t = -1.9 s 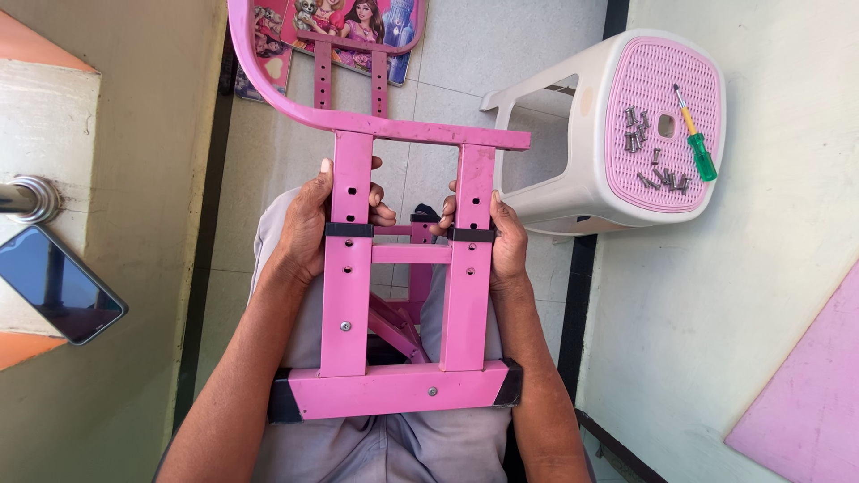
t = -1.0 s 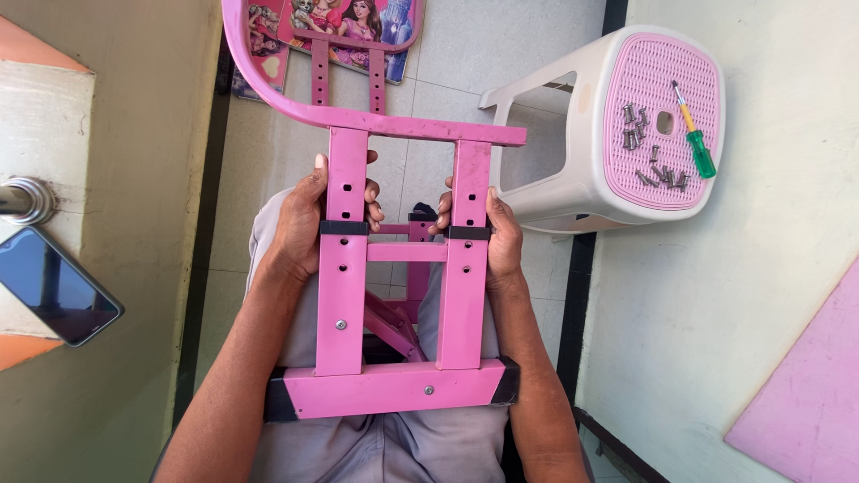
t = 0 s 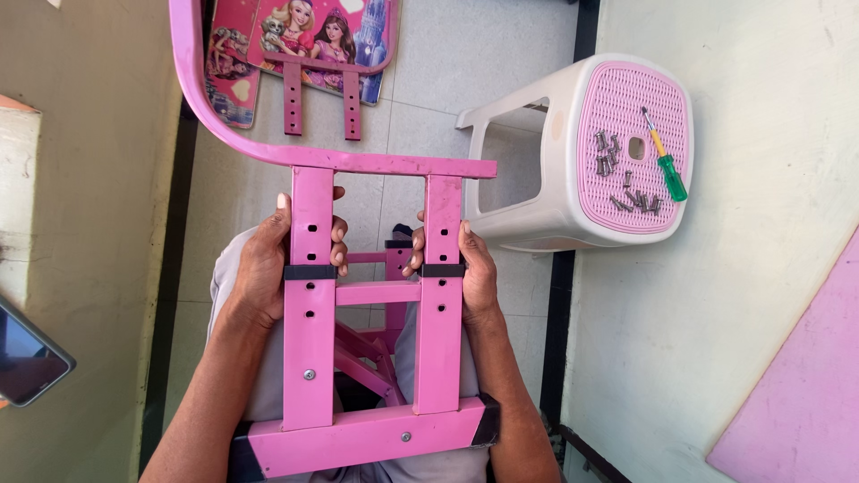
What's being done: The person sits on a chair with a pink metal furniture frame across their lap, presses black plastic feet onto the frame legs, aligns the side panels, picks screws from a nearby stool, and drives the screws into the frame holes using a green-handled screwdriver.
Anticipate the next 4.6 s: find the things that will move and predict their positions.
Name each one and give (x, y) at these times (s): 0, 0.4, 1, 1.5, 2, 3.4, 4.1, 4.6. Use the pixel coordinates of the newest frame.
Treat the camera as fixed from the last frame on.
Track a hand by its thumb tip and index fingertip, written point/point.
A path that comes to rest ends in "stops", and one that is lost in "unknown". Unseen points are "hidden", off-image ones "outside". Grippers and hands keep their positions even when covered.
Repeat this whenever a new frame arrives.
left hand: (286, 203)/(336, 192) (281, 195)/(337, 192) (279, 201)/(338, 196) (284, 204)/(337, 198) (284, 205)/(336, 199) (281, 204)/(338, 203) (288, 199)/(347, 209) (266, 187)/(344, 203)
right hand: (467, 224)/(422, 215) (470, 222)/(424, 212) (472, 221)/(421, 215) (468, 224)/(422, 219) (471, 224)/(423, 219) (471, 224)/(423, 221) (486, 218)/(436, 211) (611, 186)/(614, 176)

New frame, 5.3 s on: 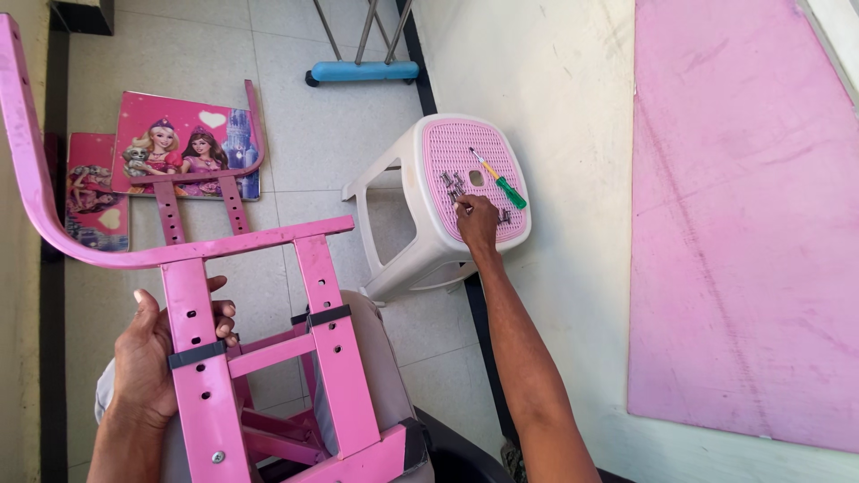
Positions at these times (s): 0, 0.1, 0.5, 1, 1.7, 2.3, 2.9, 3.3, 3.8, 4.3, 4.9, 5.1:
silver metal bolt: hidden hidden hidden (453, 270) (351, 408) (343, 396) (344, 404) stops
small metal nut: hidden hidden hidden hidden (342, 411) (332, 399) (332, 407) (327, 407) stops
left hand: (133, 294)/(220, 283) (129, 293)/(219, 284) (126, 294)/(218, 283) (110, 302)/(172, 289) (325, 405)/(337, 394) (329, 408)/(338, 393) (331, 415)/(342, 404) (326, 415)/(337, 403) stops
right hand: (456, 207)/(460, 200) (451, 207)/(457, 200) (451, 208)/(457, 207) (449, 261)/(449, 265) (357, 419)/(355, 408) (351, 402)/(346, 390) (361, 400)/(341, 397) (359, 401)/(341, 397) (356, 402)/(336, 398) stops

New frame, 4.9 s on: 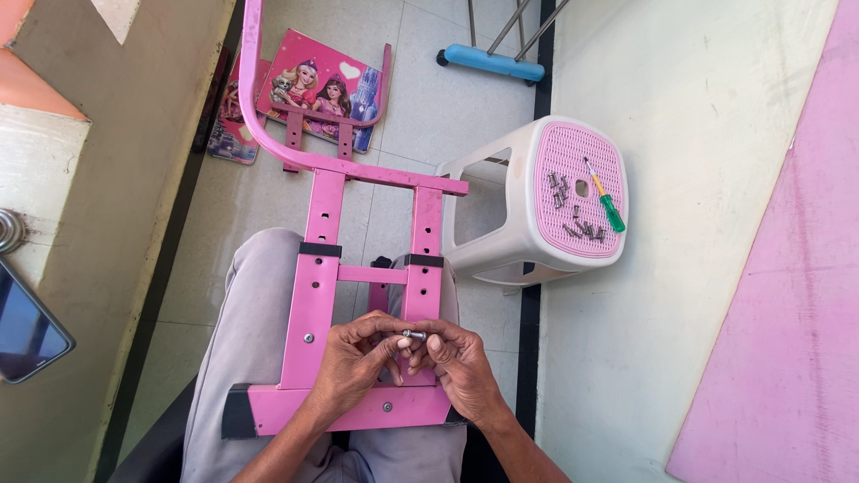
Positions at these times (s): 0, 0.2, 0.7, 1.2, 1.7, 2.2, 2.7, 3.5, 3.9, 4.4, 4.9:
silver metal bolt: (419, 334) (418, 337) (418, 337) (418, 336) (419, 337) (417, 338) (418, 336) (418, 331) (449, 304) (436, 292) (429, 287)
left hand: (405, 338)/(416, 330) (405, 339)/(414, 331) (404, 338)/(415, 331) (404, 338)/(415, 331) (405, 340)/(415, 331) (405, 339)/(414, 331) (404, 340)/(415, 330) (401, 334)/(409, 328) (398, 319)/(403, 319) (392, 299)/(402, 303) (391, 298)/(404, 299)
right hand: (432, 341)/(413, 333) (430, 337)/(412, 333) (427, 341)/(412, 334) (435, 338)/(416, 334) (438, 332)/(415, 338) (429, 340)/(416, 335) (433, 335)/(413, 334) (429, 341)/(424, 330) (452, 311)/(451, 297) (442, 297)/(449, 287) (431, 298)/(435, 290)

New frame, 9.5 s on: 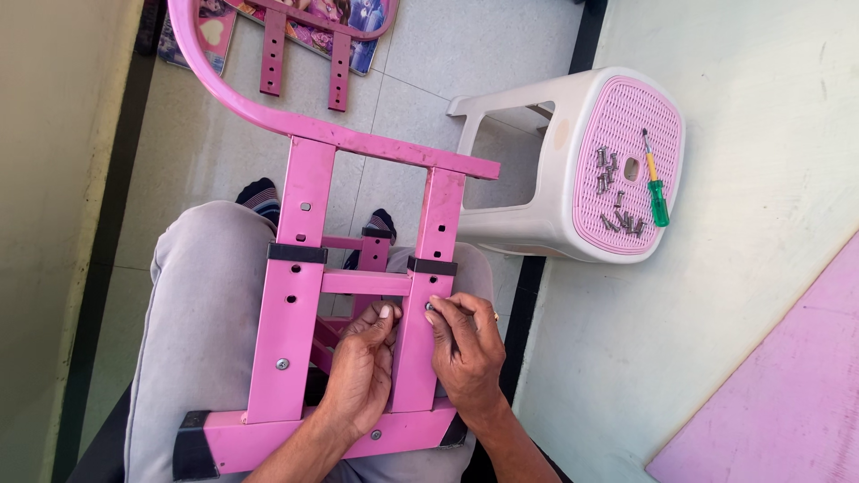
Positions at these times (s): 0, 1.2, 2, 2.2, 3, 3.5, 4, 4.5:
left hand: (385, 310)/(398, 314) (378, 303)/(394, 295) (405, 308)/(414, 297) (402, 302)/(412, 294) (386, 290)/(409, 293) (397, 287)/(411, 303) (401, 299)/(419, 317) (412, 297)/(420, 314)
right hand: (426, 313)/(434, 299) (436, 315)/(442, 294) (432, 316)/(437, 291) (429, 321)/(428, 302) (428, 327)/(425, 307) (424, 320)/(427, 301) (453, 284)/(434, 267) (447, 290)/(433, 271)

